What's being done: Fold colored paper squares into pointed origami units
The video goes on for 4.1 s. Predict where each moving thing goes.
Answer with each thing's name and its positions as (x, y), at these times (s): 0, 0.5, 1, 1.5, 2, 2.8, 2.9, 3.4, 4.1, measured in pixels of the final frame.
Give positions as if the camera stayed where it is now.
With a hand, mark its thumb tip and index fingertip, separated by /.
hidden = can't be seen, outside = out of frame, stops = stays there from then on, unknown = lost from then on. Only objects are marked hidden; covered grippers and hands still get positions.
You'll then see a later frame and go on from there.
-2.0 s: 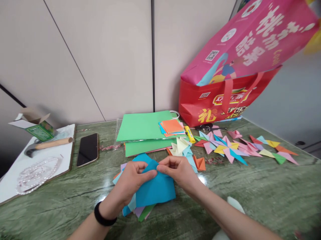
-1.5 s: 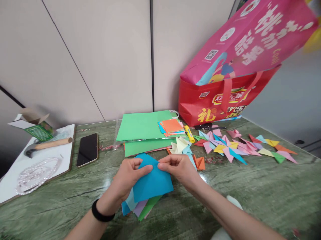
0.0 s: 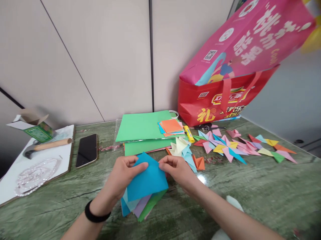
blue origami paper: (148, 180) (149, 170) (153, 165) (156, 153) (157, 150) (161, 150) stops
left hand: (152, 163)/(147, 168) (151, 161)/(150, 164) (150, 164)/(151, 163) (150, 165)/(153, 161) (151, 166)/(153, 166) (148, 162)/(150, 160) (150, 163)/(151, 159) (150, 162)/(150, 155) (151, 161)/(153, 156)
right hand: (158, 165)/(159, 167) (157, 165)/(159, 164) (164, 163)/(159, 161) (163, 163)/(159, 164) (160, 163)/(163, 162) (161, 162)/(166, 163) (162, 161)/(167, 163) (163, 161)/(172, 154) (162, 160)/(163, 156)

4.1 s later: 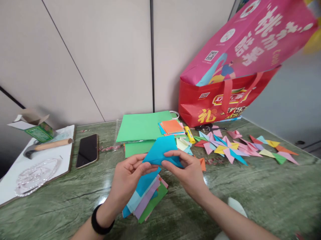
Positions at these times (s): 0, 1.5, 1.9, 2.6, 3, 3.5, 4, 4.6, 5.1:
blue origami paper: (162, 151) (159, 154) (159, 153) (162, 156) (160, 153) (153, 151) (158, 154) (165, 155) (163, 176)
left hand: (152, 162)/(154, 156) (156, 166)/(154, 161) (156, 166)/(155, 161) (158, 168)/(158, 165) (155, 164)/(154, 161) (150, 159)/(147, 156) (154, 164)/(152, 161) (157, 170)/(163, 159) (156, 170)/(154, 167)
right hand: (163, 161)/(164, 157) (161, 164)/(162, 158) (162, 163)/(162, 159) (160, 167)/(168, 146) (163, 165)/(169, 145) (165, 161)/(171, 144) (157, 169)/(168, 143) (160, 168)/(162, 155) (162, 164)/(161, 152)

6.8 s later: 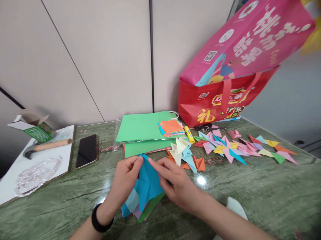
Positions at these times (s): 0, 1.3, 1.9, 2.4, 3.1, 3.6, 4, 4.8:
blue origami paper: (148, 181) (150, 190) (152, 188) (151, 186) (153, 188) (152, 186) (152, 182) (153, 186)
left hand: (143, 158)/(138, 172) (153, 164)/(150, 173) (154, 168)/(152, 163) (155, 167)/(151, 167) (158, 173)/(153, 174) (156, 170)/(150, 178) (155, 167)/(149, 172) (157, 171)/(151, 175)
right hand: (161, 176)/(148, 160) (153, 177)/(155, 169) (156, 173)/(159, 169) (157, 185)/(159, 168) (156, 194)/(159, 178) (155, 189)/(159, 174) (155, 182)/(160, 172) (153, 186)/(161, 175)

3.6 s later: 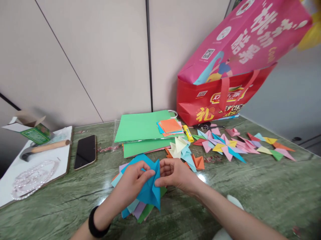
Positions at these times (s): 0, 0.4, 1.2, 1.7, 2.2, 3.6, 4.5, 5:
blue origami paper: (151, 186) (151, 182) (152, 186) (152, 189) (153, 188) (155, 192) (156, 197) (154, 193)
left hand: (155, 170)/(150, 178) (154, 167)/(148, 173) (156, 171)/(150, 175) (157, 182)/(150, 175) (157, 183)/(151, 173) (160, 186)/(149, 188) (159, 191)/(144, 188) (159, 186)/(143, 183)
right hand: (154, 189)/(158, 174) (154, 182)/(159, 172) (152, 186)/(160, 175) (152, 184)/(160, 174) (154, 182)/(160, 173) (156, 175)/(159, 169) (157, 167)/(159, 170) (157, 172)/(160, 166)

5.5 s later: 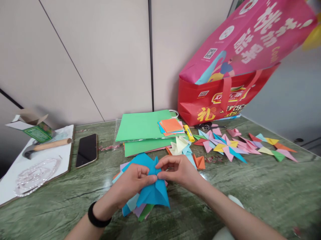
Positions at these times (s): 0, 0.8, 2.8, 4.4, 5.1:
blue origami paper: (155, 187) (154, 189) (151, 180) (158, 188) (159, 195)
left hand: (162, 176)/(144, 181) (160, 182)/(142, 181) (158, 169)/(145, 177) (164, 180)/(148, 187) (167, 186)/(146, 190)
right hand: (156, 177)/(156, 170) (155, 180)/(160, 171) (155, 171)/(157, 168) (156, 170)/(160, 171) (157, 164)/(163, 173)

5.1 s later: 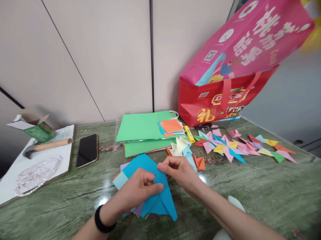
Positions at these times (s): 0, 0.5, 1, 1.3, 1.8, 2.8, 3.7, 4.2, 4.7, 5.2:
blue origami paper: (160, 195) (155, 177) (155, 172) (154, 167) (154, 168) (156, 184) (157, 182) (159, 183) (158, 178) (158, 175)
left hand: (167, 186)/(146, 190) (159, 169)/(154, 163) (154, 170)/(150, 152) (153, 171)/(149, 152) (154, 172)/(150, 153) (162, 174)/(151, 182) unknown
right hand: (157, 164)/(164, 173) (158, 168)/(159, 169) (156, 170)/(161, 163) (157, 169)/(161, 164) (158, 168)/(159, 167) (159, 165)/(160, 162) (157, 166)/(160, 164) (158, 165)/(160, 165) (159, 176)/(155, 164) (158, 178)/(151, 166)

